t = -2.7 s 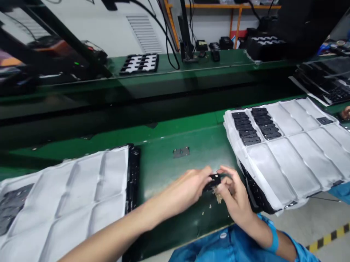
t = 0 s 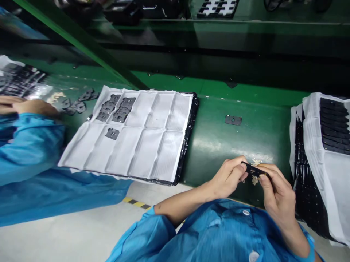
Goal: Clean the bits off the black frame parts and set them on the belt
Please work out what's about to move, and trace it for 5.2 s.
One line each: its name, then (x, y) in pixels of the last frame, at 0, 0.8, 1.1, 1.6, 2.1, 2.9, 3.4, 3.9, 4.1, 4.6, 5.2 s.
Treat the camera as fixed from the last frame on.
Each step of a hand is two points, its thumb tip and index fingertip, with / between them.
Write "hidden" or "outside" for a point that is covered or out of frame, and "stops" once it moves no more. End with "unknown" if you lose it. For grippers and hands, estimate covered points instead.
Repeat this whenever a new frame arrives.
black plastic frame plate: (254, 171) (258, 169) (257, 169) (256, 169) (254, 172) (256, 174) (253, 174) (250, 167) (243, 165) (223, 133) (227, 125)
left hand: (248, 162)/(243, 177) (246, 178)/(247, 179) (249, 163)/(249, 167) (251, 162)/(250, 167) (247, 161)/(249, 169) (249, 169)/(254, 175) (247, 167)/(249, 172) (247, 173)/(247, 167) (242, 165)/(243, 166) (228, 126)/(227, 123) (226, 120)/(225, 115)
right hand: (261, 175)/(251, 169) (265, 172)/(256, 169) (263, 172)/(255, 167) (261, 173)/(254, 166) (260, 175)/(253, 166) (266, 171)/(254, 167) (261, 170)/(252, 165) (258, 170)/(250, 163) (257, 170)/(246, 164) (247, 173)/(236, 169) (254, 171)/(244, 167)

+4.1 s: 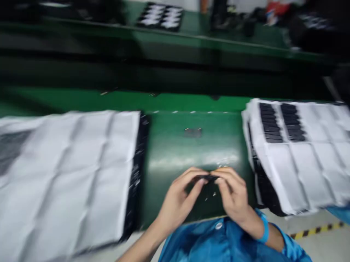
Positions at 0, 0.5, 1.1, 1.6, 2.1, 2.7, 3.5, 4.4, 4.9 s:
black plastic frame plate: (209, 178) (184, 150) (190, 138) (195, 135) stops
black plastic frame plate: (215, 97) (215, 97) (215, 97) (215, 97) (215, 97) (231, 86) (226, 180) (220, 180) (216, 177)
left hand: (207, 179)/(209, 179) (186, 142)/(186, 138) (187, 134)/(184, 129) (190, 130)/(187, 136) (186, 134)/(184, 134) (237, 97)/(232, 95) (227, 187)/(219, 163) (221, 182)/(216, 188) (219, 178)/(214, 186)
right hand: (222, 180)/(210, 177) (216, 184)/(204, 184) (223, 179)/(212, 179) (221, 179)/(211, 182) (228, 177)/(217, 178) (231, 178)/(221, 175) (233, 180)/(231, 165) (230, 174)/(224, 178) (226, 179)/(220, 178)

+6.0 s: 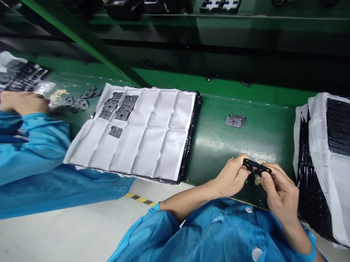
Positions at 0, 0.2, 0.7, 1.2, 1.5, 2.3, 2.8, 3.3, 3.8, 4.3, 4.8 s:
black plastic frame plate: (257, 168) (258, 167) (258, 168) (262, 163) (263, 165) (259, 167) (262, 169) (259, 171) (255, 170) stops
left hand: (248, 167)/(244, 174) (248, 171)/(252, 171) (251, 162)/(257, 166) (243, 163)/(246, 164) (255, 159)/(260, 158) (254, 156)/(254, 161) (256, 162)/(257, 166) (253, 164)/(254, 167) (253, 163)/(249, 167) (250, 164)/(247, 168) (249, 165)/(249, 168)
right hand: (262, 174)/(256, 171) (265, 172)/(259, 172) (263, 172)/(258, 172) (268, 171)/(264, 170) (268, 171)/(263, 171) (267, 173)/(261, 167) (270, 171)/(263, 169) (267, 168)/(260, 169) (264, 165)/(258, 166) (262, 165)/(254, 165) (263, 166)/(256, 167)

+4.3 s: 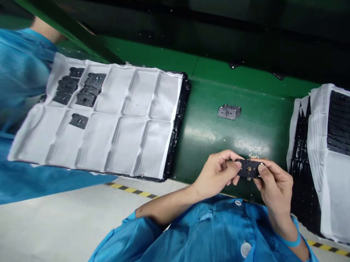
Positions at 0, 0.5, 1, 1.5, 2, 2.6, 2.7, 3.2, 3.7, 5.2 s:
black plastic frame plate: (249, 169) (249, 169) (248, 169) (243, 171) (232, 142) (227, 116) stops
black plastic frame plate: (235, 65) (235, 65) (235, 65) (235, 65) (235, 65) (235, 65) (235, 65) (282, 59) (277, 198) (257, 165)
left hand: (245, 164)/(241, 167) (244, 164)/(244, 167) (244, 164)/(240, 168) (239, 162)/(237, 165) (227, 137)/(225, 135) (227, 94)/(226, 98) (242, 80)/(241, 82) (259, 83)/(260, 80) (271, 181)/(263, 174) (256, 163)/(244, 173)
right hand: (257, 163)/(249, 163) (257, 164)/(249, 164) (256, 164)/(249, 164) (252, 173)/(244, 167) (247, 161)/(243, 155) (251, 162)/(243, 165) (253, 162)/(243, 164) (258, 162)/(254, 156) (258, 170)/(257, 165) (259, 167)/(252, 162)

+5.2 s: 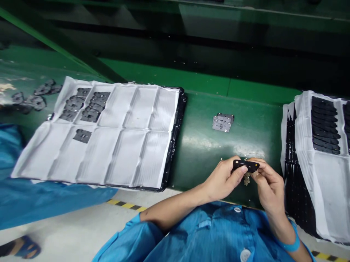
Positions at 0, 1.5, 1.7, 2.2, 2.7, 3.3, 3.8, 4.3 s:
black plastic frame plate: (246, 167) (244, 168) (246, 169) (246, 170) (245, 171) (245, 169) (248, 165) (259, 164)
left hand: (249, 166)/(239, 177) (236, 160)/(241, 169) (237, 166)/(243, 169) (238, 162)/(245, 170) (237, 164)/(245, 170) (239, 162)/(246, 169) (237, 174)/(243, 168) (239, 163)/(240, 166)
right hand: (253, 170)/(246, 166) (250, 175)/(245, 172) (251, 175)/(246, 173) stops

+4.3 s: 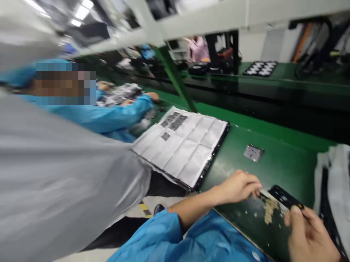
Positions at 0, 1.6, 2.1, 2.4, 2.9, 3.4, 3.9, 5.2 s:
black plastic frame plate: (285, 199) (278, 195) (275, 196) (274, 196) (275, 200) (277, 202) (273, 206) (261, 198)
left hand: (264, 191)/(265, 196) (274, 187)/(280, 186) (273, 183)/(274, 189) (270, 184)/(269, 189) (275, 193)/(270, 196) unknown

